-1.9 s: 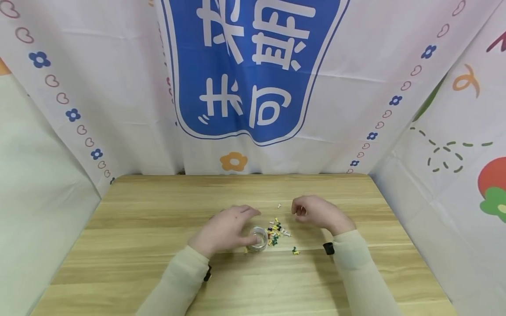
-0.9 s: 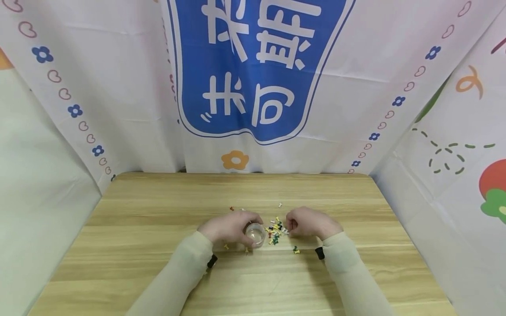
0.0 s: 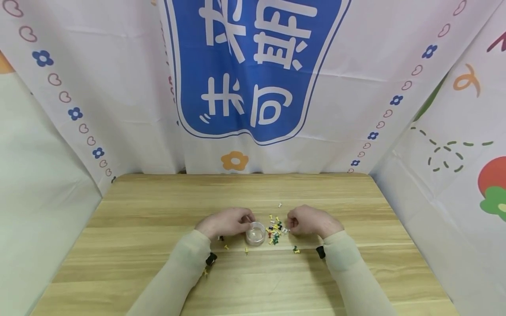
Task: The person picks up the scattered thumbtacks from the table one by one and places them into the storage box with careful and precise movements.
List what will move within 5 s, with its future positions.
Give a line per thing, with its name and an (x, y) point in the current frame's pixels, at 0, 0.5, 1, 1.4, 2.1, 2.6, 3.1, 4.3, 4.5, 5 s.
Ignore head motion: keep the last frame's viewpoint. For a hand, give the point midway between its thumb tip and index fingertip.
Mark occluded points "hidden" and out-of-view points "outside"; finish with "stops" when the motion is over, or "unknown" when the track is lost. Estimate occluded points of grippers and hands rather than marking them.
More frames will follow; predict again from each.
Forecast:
small clear round storage box: (255, 233) (256, 233) (256, 234) (256, 234) (254, 232) (254, 221) stops
white thumbtack: (288, 230) (282, 224) (271, 220) (262, 225) (258, 230) hidden hidden hidden hidden hidden
left hand: (247, 226) (247, 227) (246, 226) (246, 226) (247, 224) (245, 213) stops
right hand: (286, 232) (278, 224) (267, 221) (258, 228) (254, 236) (254, 223) (260, 216) (280, 232) (281, 232) (278, 226)

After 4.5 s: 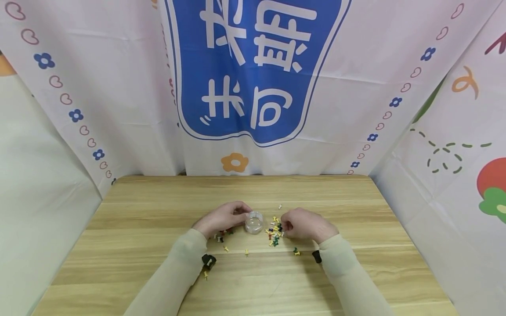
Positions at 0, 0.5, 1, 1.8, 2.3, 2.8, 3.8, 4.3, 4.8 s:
white thumbtack: (282, 229) (280, 223) (264, 218) (260, 216) hidden hidden hidden hidden hidden
white thumbtack: (280, 206) (280, 206) hidden hidden hidden (280, 206) (280, 208) (280, 206) (268, 209)
right hand: (281, 233) (278, 228) (260, 221) (256, 217) (268, 209) (273, 208) (277, 213) (276, 211) (265, 213)

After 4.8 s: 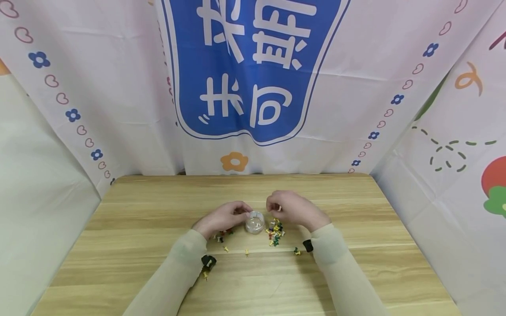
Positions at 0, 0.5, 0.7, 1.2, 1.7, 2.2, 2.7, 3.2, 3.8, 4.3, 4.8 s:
white thumbtack: (268, 209) (259, 216) (258, 217) hidden hidden hidden hidden hidden hidden hidden hidden
yellow thumbtack: (277, 218) (277, 218) (277, 218) (277, 218) (277, 218) (276, 218) (277, 216) (277, 215) (265, 214) (259, 217) (258, 223)
right hand: (265, 213) (257, 219) (256, 220) (266, 212) (271, 216) (272, 220) (272, 220) (272, 216) (260, 217) (256, 221) (266, 213)

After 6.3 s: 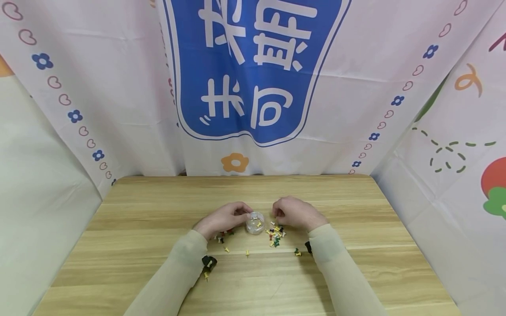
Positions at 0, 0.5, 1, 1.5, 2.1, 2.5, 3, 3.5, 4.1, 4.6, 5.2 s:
yellow thumbtack: (274, 217) (274, 213) (267, 216) (259, 218) (259, 218) (257, 220) (258, 221) (259, 222) hidden hidden hidden
green thumbtack: (280, 227) (280, 227) (280, 227) (280, 227) (280, 227) (280, 227) (280, 227) (279, 224) (279, 222) (269, 218) (263, 221)
right hand: (269, 219) (269, 216) (262, 219) (255, 221) (256, 220) (262, 215) (272, 222) (274, 224) (275, 221) (266, 217) (260, 221)

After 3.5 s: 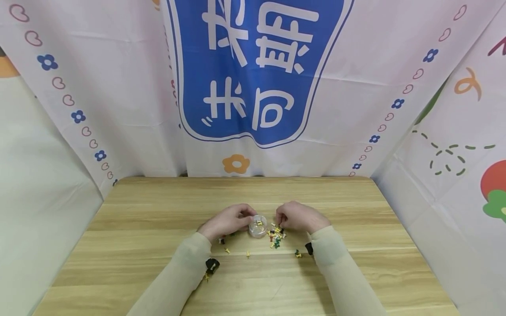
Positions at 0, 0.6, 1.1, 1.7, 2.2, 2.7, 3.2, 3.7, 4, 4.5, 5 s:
green thumbtack: (279, 226) (279, 224) (270, 219) (264, 222) (261, 219) (260, 219) hidden hidden hidden hidden hidden
white thumbtack: (273, 226) (273, 226) (273, 226) (273, 226) (273, 226) (273, 226) (273, 226) (271, 223) (270, 223) (271, 220) (267, 215)
right hand: (275, 225) (276, 222) (266, 219) (261, 222) (258, 220) (257, 220) (262, 216) (266, 221) (266, 224) (267, 222) (263, 216)

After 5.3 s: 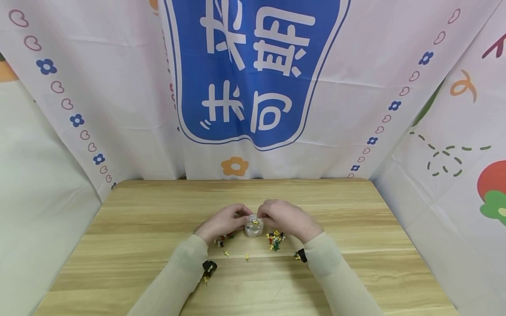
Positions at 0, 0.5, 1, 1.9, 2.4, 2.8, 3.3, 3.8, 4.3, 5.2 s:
black thumbtack: (281, 233) (281, 233) (281, 233) (279, 231) (278, 230) (277, 227) (271, 220) (263, 218) (257, 221) (261, 226)
right hand: (254, 219) (250, 222) (262, 220) (276, 232) (276, 233) (274, 229) (270, 221) (258, 220) (253, 223) (267, 221)

